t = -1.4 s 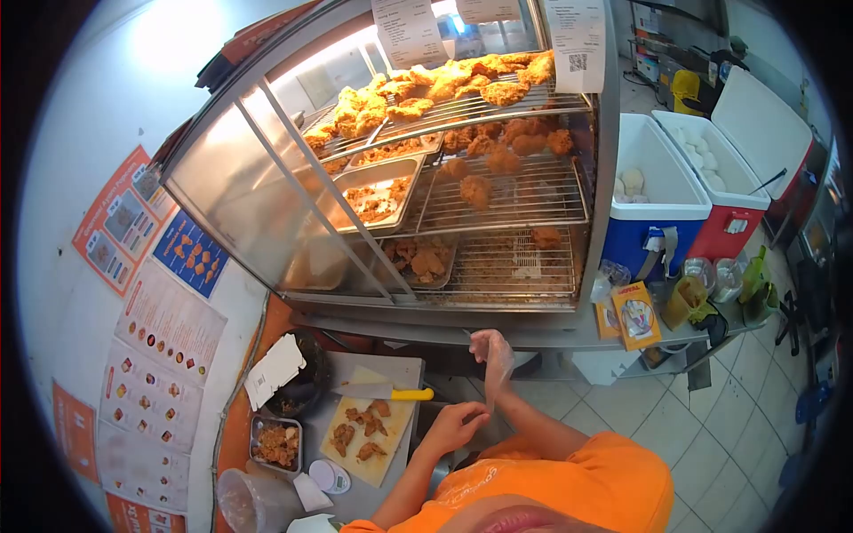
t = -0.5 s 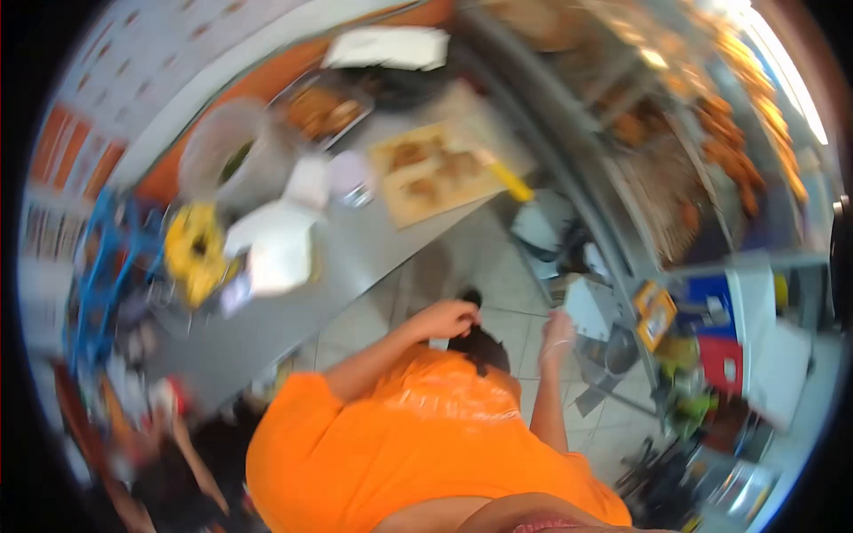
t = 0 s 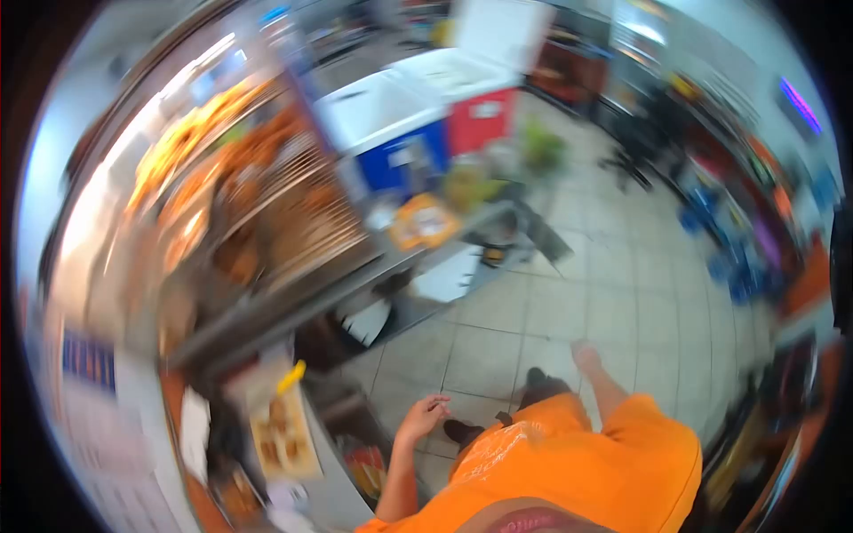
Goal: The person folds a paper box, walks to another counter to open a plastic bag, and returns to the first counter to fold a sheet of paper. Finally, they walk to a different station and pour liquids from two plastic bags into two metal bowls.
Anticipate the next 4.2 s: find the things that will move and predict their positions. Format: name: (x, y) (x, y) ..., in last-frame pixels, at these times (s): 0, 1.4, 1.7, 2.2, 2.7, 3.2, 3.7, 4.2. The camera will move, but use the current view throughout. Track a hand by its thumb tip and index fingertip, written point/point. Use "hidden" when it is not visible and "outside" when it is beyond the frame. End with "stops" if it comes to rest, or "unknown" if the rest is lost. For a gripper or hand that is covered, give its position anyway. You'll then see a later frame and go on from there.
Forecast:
left hand: (442, 406)/(448, 399) (755, 131)/(755, 131) (721, 212)/(723, 216) (677, 193)/(673, 195) (727, 174)/(727, 177) (758, 169)/(758, 172) (759, 162)/(759, 163) (761, 157)/(760, 157)
right hand: (572, 346)/(575, 348) (687, 376)/(686, 379) (711, 331)/(707, 336) (754, 219)/(754, 223) (766, 189)/(764, 192) (771, 199)/(770, 201) (770, 198)/(770, 200) (770, 179)/(770, 179)

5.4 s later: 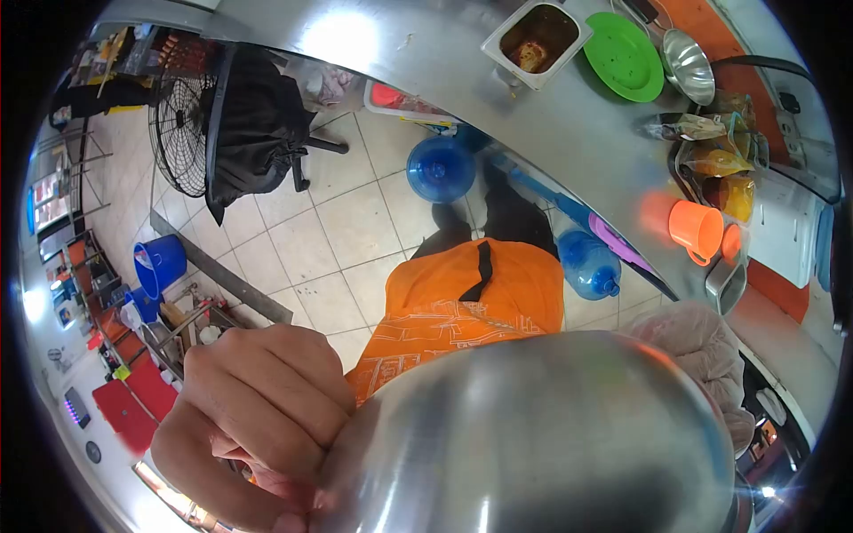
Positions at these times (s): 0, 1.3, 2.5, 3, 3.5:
small steel bowl: (533, 446) (602, 158) stops
plastic bag of brown sauce: (682, 127) (682, 127) (709, 118) (591, 121) (541, 154)
left hand: (250, 487)/(294, 480) (571, 130)/(562, 133) (743, 118)/(738, 111) (677, 103)/(670, 100) (626, 129)/(615, 127)
right hand: (614, 381)/(612, 364) (688, 190)/(684, 188) (701, 173)/(700, 161) (605, 150)/(595, 116) (553, 170)/(550, 147)

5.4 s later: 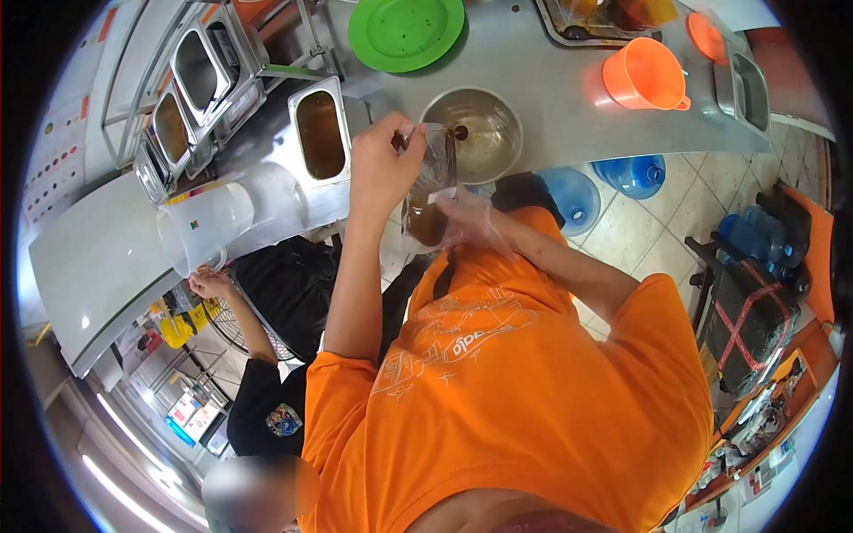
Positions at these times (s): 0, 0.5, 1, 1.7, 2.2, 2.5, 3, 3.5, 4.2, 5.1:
small steel bowl: (473, 136) (473, 136) (473, 136) (473, 136) (473, 136) (473, 136) (473, 136) (473, 136) (473, 136) (494, 107)
plastic bag of brown sauce: (429, 189) (427, 190) (427, 190) (429, 190) (428, 187) (423, 184) (402, 158) (402, 173) (386, 109) (391, 90)
left hand: (422, 130)/(408, 141) (420, 132)/(406, 142) (422, 128)/(408, 137) (424, 126)/(409, 136) (410, 141)/(399, 153) (390, 185)/(374, 196) (354, 181)/(345, 189) (348, 192)/(341, 201) (343, 119)/(336, 132) (360, 120)/(352, 123)
right hand: (437, 197)/(445, 180) (432, 199)/(450, 184) (433, 194)/(447, 186) (435, 200)/(443, 184) (433, 196)/(442, 176) (432, 201)/(430, 171) (443, 189)/(438, 201) (504, 174)/(503, 198) (523, 139)/(523, 135) (546, 112)/(544, 105)

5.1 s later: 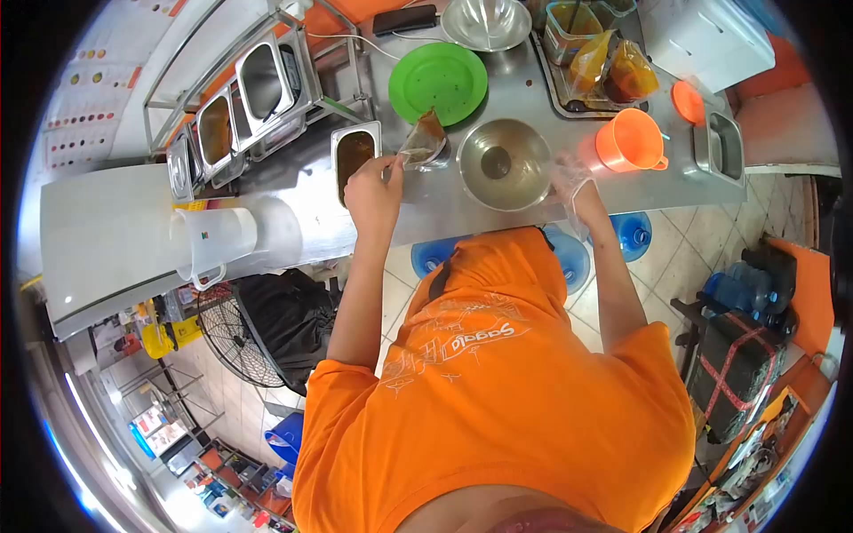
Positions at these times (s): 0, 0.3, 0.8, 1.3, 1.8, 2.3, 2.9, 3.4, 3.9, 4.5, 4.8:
small steel bowl: (505, 165) (496, 164) (493, 166) (495, 197) (497, 193) (495, 195) (496, 197) (495, 188) stops
plastic bag of red-orange sauce: (630, 73) (630, 73) (630, 73) (630, 73) (630, 73) (630, 73) (630, 73) (630, 70) (687, 44) (706, 225) (704, 219)
left hand: (399, 160)/(391, 162) (397, 169)/(390, 168) (437, 195)/(436, 190) (458, 210)/(453, 220) (461, 207)/(457, 217) (462, 213)/(461, 226) (461, 219)/(459, 232) (495, 218)/(475, 240) (520, 116)/(515, 117) (482, 42)/(480, 57) (474, 41)/(475, 47)
right hand: (548, 171)/(546, 166) (541, 170)/(540, 165) (542, 170)/(540, 161) (556, 157)/(554, 159) (542, 140)/(540, 145) (583, 63)/(579, 65) (634, 9)/(641, 12) (652, 72)/(658, 75) (707, 57)/(715, 53) (702, 146)/(700, 137) (703, 152)/(700, 142)

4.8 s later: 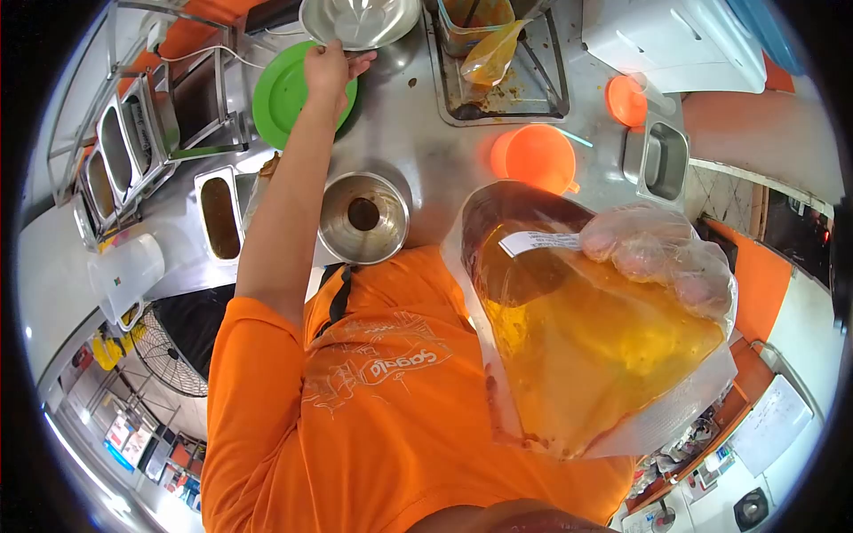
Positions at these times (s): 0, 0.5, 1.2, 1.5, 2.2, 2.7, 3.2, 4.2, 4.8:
large steel bowl: (360, 15) (369, 114) (386, 148) (345, 187) (329, 260) (351, 280) (350, 262) (361, 260) (366, 257)
plastic bag of red-orange sauce: (586, 322) (511, 275) (544, 263) (539, 271) (499, 278) (481, 338) (530, 316) (512, 268) (477, 295)
left hand: (338, 41)/(343, 47) (338, 178)/(339, 168) (366, 200)/(366, 194) (324, 234)/(321, 231) (322, 285)/(317, 282) (336, 295)/(329, 290) (342, 284)/(336, 282) (353, 285)/(347, 282) (357, 282)/(352, 278)
right hand: (613, 234)/(616, 211) (562, 233)/(561, 208) (616, 283)/(609, 240) (625, 308)/(621, 255) (584, 332)/(610, 275) (534, 411)/(575, 368) (596, 364)/(634, 345) (523, 250)/(524, 217) (502, 277)/(464, 247)

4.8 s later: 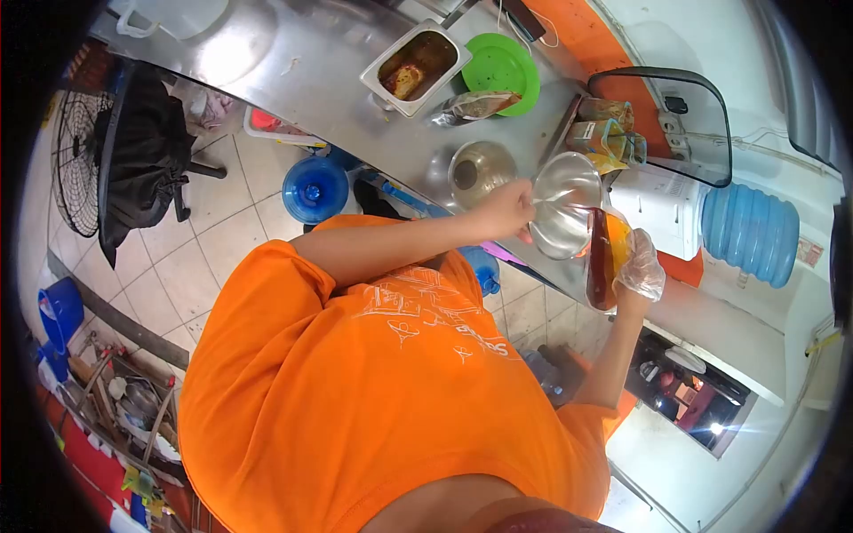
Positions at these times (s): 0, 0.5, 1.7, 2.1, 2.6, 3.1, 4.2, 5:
small steel bowl: (481, 175) (481, 175) (481, 175) (481, 175) (481, 175) (481, 175) (481, 175) (372, 76)
large steel bowl: (565, 205) (568, 205) (563, 191) (564, 186) (568, 185) (558, 168) (493, 96) (202, 286)
plastic bag of red-orange sauce: (606, 259) (608, 259) (607, 245) (609, 237) (617, 236) (634, 212) (560, 144) hidden
left hand: (535, 213)/(526, 209) (538, 212)/(529, 207) (533, 199)/(525, 196) (535, 193)/(526, 190) (541, 190)/(534, 186) (525, 167)/(521, 165) (428, 110)/(428, 110) (196, 356)/(195, 363)
right hand: (631, 252)/(636, 231) (637, 252)/(638, 229) (632, 235)/(633, 214) (635, 226)/(637, 210) (645, 233)/(648, 213) (669, 234)/(672, 226) (541, 191)/(545, 187) (406, 72)/(402, 52)

